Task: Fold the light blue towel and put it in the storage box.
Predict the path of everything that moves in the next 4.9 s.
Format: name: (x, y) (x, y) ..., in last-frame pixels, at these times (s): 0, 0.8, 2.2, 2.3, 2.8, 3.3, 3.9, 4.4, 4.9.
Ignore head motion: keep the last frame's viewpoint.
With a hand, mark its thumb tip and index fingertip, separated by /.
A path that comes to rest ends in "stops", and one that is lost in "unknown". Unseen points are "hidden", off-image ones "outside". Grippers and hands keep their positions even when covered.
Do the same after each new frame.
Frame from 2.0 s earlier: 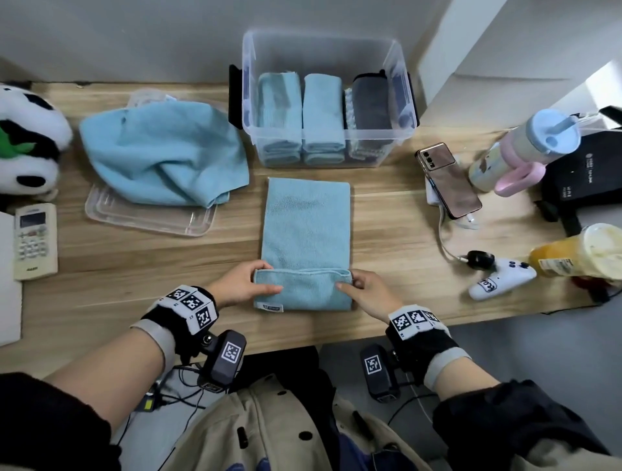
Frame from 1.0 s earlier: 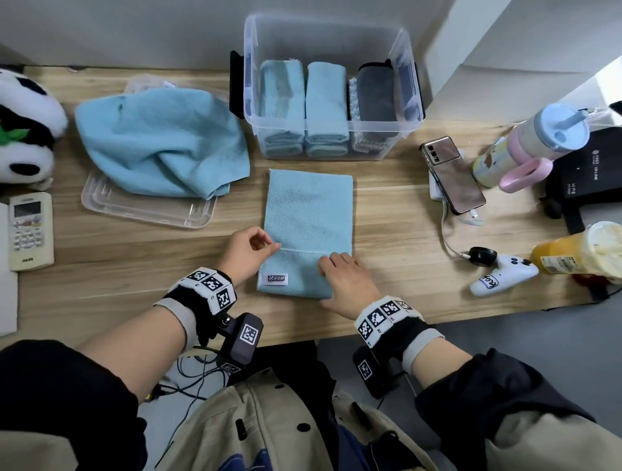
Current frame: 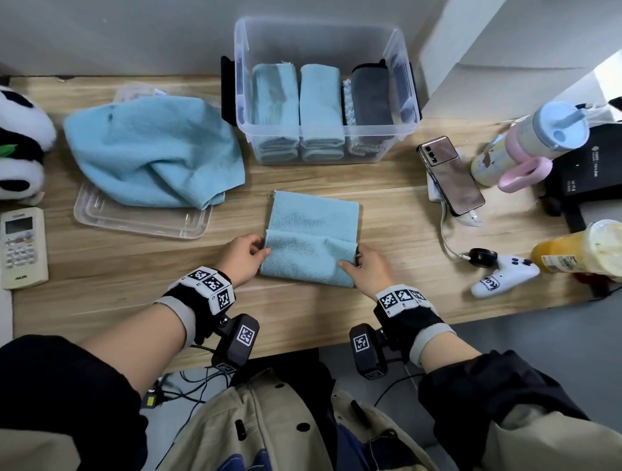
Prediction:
light blue towel: (311, 239) (304, 242) (289, 247) (290, 248) (287, 258) (280, 267) (293, 209) (302, 147) (340, 88)
left hand: (270, 250)/(265, 249) (259, 245)/(247, 230) (261, 252)/(256, 239) (258, 249)/(255, 240) (243, 234)/(240, 234) (273, 251)/(267, 251) (290, 197)/(283, 174) (301, 194)/(296, 164) (236, 101)/(234, 84)
right hand: (338, 263)/(346, 253) (318, 285)/(302, 266) (299, 229)/(314, 217) (303, 229)/(320, 219) (311, 263)/(323, 273) (293, 273)/(299, 271) (305, 194)/(301, 194) (317, 146)/(313, 130) (354, 93)/(353, 79)

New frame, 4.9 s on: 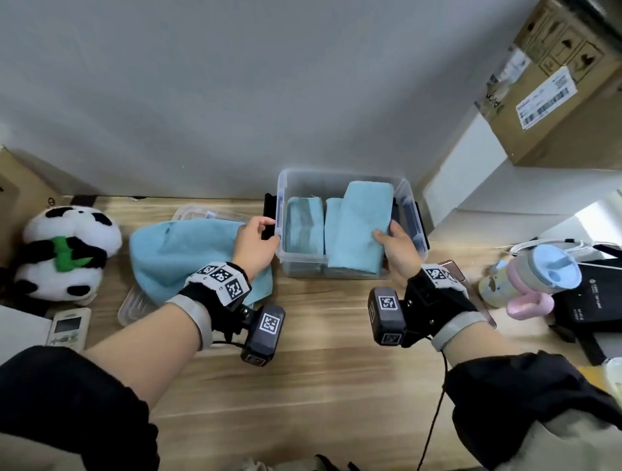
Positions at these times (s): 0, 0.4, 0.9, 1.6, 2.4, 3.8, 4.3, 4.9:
light blue towel: (361, 226) (311, 212) (304, 220) stops
light blue towel: (190, 253) (190, 253) (190, 253) (205, 262) (206, 263) (294, 307) (343, 302) (340, 298)
left hand: (276, 236)/(276, 222) (277, 231)/(269, 213) (276, 232)/(271, 220) (238, 315)/(226, 293) (235, 320)/(220, 299) (285, 317)/(296, 276) (260, 258)/(263, 264) (255, 246)/(267, 259)
right hand: (372, 234)/(371, 221) (330, 222)/(324, 213) (313, 220)/(313, 225) (283, 281)/(271, 283) (280, 310)/(268, 316) (376, 258)/(382, 282) (424, 280)/(431, 277) (464, 273)/(454, 276)

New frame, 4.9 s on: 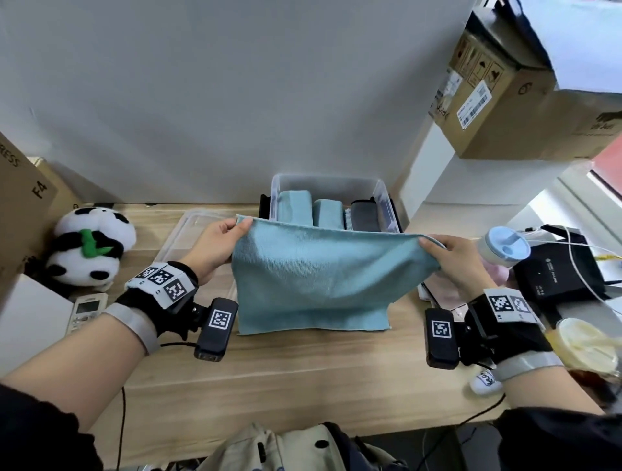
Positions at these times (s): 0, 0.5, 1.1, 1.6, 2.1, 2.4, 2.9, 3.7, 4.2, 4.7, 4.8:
light blue towel: (326, 275) (340, 252) (324, 353) (332, 333) (329, 328) (329, 328) (327, 328) (334, 314) (334, 287) (329, 229) (330, 253)
left hand: (252, 217)/(261, 228) (251, 220)/(266, 229) (251, 361)/(256, 369) (268, 295)/(271, 304) (267, 294)/(262, 306) (266, 291)/(263, 299) (269, 295)/(261, 289) (340, 273)/(338, 279) (289, 238)/(302, 244) (283, 203)/(297, 200) (281, 247)/(293, 246)
right hand: (420, 236)/(412, 240) (430, 223)/(419, 236) (393, 374)/(390, 383) (404, 319)/(400, 320) (396, 308)/(396, 320) (397, 308)/(397, 314) (391, 317)/(401, 325) (343, 304)/(350, 299) (376, 255)/(379, 254) (381, 212)/(387, 208) (371, 255)/(379, 249)

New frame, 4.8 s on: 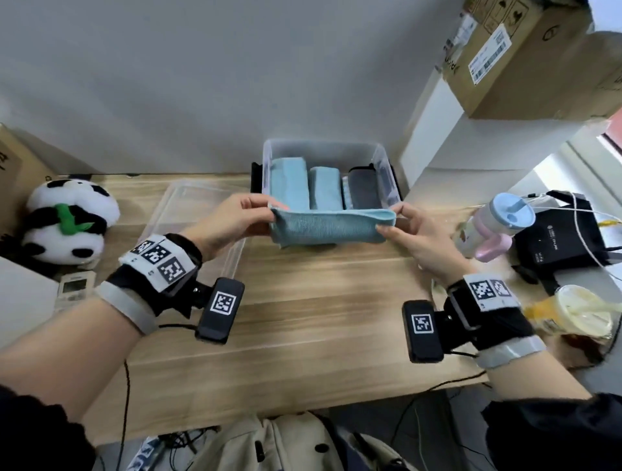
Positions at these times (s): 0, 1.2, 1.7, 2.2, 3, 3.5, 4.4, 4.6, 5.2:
light blue towel: (331, 226) (307, 329) (307, 327) (302, 322) (302, 317) (305, 317) (305, 293) (305, 292) (309, 296)
left hand: (277, 220)/(290, 219) (268, 274)/(269, 271) (274, 272)/(268, 275) (279, 279)/(268, 288) (273, 376)/(256, 377) (273, 391)/(254, 398) (267, 337)/(275, 332) (273, 317)/(273, 324) (272, 318)/(274, 324)
right hand: (375, 226)/(383, 220) (349, 277)/(347, 281) (333, 268)/(341, 271) (323, 281)/(326, 270) (313, 299)/(317, 267) (339, 371)/(356, 386) (344, 329)/(338, 323) (339, 322)/(335, 318) (340, 324)/(341, 323)

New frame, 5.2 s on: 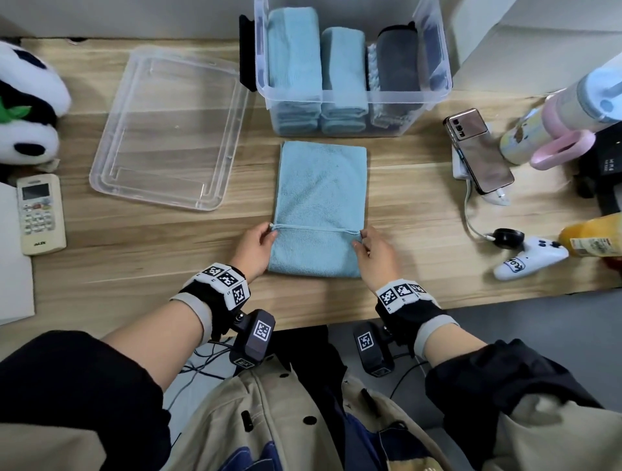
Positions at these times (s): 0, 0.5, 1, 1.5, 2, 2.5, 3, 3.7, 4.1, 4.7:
light blue towel: (319, 209) (319, 210) (320, 201) (324, 187) (320, 189) (313, 197) (314, 192) (314, 205) (314, 213) (294, 221)
left hand: (276, 233)/(279, 239) (279, 241)/(270, 229) (287, 277)/(294, 239) (295, 223)/(287, 208) (283, 207)/(272, 209) (274, 220)/(260, 206) (267, 237)/(293, 199) (269, 202)/(266, 206) (273, 198)/(265, 198) (263, 208)/(247, 204)
right hand: (354, 241)/(355, 240) (339, 257)/(347, 251) (341, 256)/(336, 246) (359, 233)/(357, 221) (354, 210)/(362, 219) (342, 239)/(347, 209) (349, 229)/(341, 208) (349, 213)/(355, 217) (341, 231)/(351, 231) (317, 225)/(324, 226)

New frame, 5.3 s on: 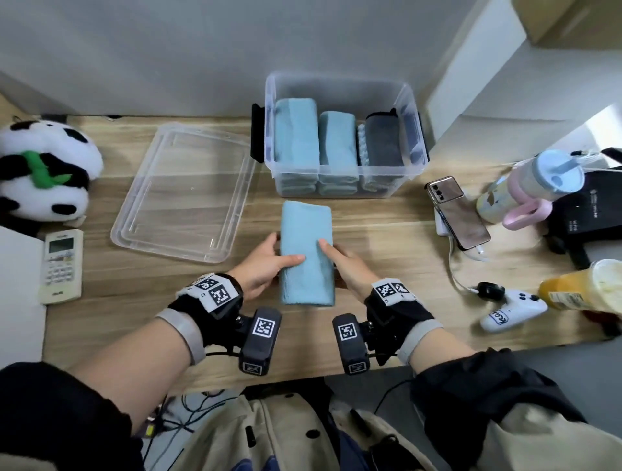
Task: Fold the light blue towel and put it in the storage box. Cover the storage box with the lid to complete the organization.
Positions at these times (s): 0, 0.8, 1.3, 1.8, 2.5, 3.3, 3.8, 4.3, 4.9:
light blue towel: (307, 253) (362, 112) (343, 128) (340, 136) (312, 219) stops
clear plastic storage box: (342, 137) (342, 137) (342, 137) (342, 137) (329, 174) (310, 217) (307, 213) stops
clear plastic lid: (186, 192) (186, 192) (186, 192) (186, 192) (186, 192) (186, 192) (186, 192) (178, 195) (99, 110)
left hand: (305, 259)/(295, 236) (277, 137)/(254, 111) (266, 133)/(262, 126) (274, 137)/(262, 123) (259, 193)/(246, 170) (218, 228)/(196, 219) (182, 263)/(187, 271) (179, 255)/(179, 259) (141, 221)/(143, 212)
right hand: (318, 241)/(312, 248) (378, 111)/(371, 110) (369, 130)/(357, 130) (357, 127)/(353, 133) (403, 171)/(405, 167) (389, 209)/(402, 195) (321, 207)/(315, 210) (310, 215)/(306, 221) (307, 194)/(297, 198)

